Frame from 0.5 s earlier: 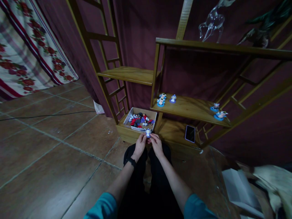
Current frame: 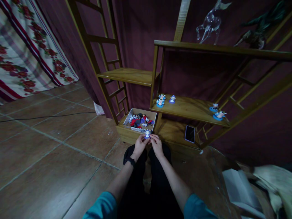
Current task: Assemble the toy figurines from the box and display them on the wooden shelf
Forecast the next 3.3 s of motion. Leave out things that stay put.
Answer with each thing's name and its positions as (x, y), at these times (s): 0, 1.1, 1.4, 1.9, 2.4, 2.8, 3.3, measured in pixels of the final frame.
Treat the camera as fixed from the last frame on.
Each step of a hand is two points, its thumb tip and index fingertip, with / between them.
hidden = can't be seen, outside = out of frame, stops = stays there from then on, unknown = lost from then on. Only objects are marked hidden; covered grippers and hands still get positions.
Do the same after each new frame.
small purple and white figurine: (147, 134) (147, 136) (149, 135) (158, 132) (188, 104) (184, 98) hidden
left hand: (150, 139)/(147, 137) (148, 141)/(147, 137) (148, 142)/(148, 137) (147, 139)/(142, 131) (139, 137)/(133, 129) (139, 138)/(135, 130) (140, 138)/(138, 131)
right hand: (152, 139)/(149, 135) (149, 139)/(148, 136) (148, 138)/(148, 137) (156, 133)/(158, 133) (185, 105)/(187, 106) (182, 100)/(185, 101) unknown

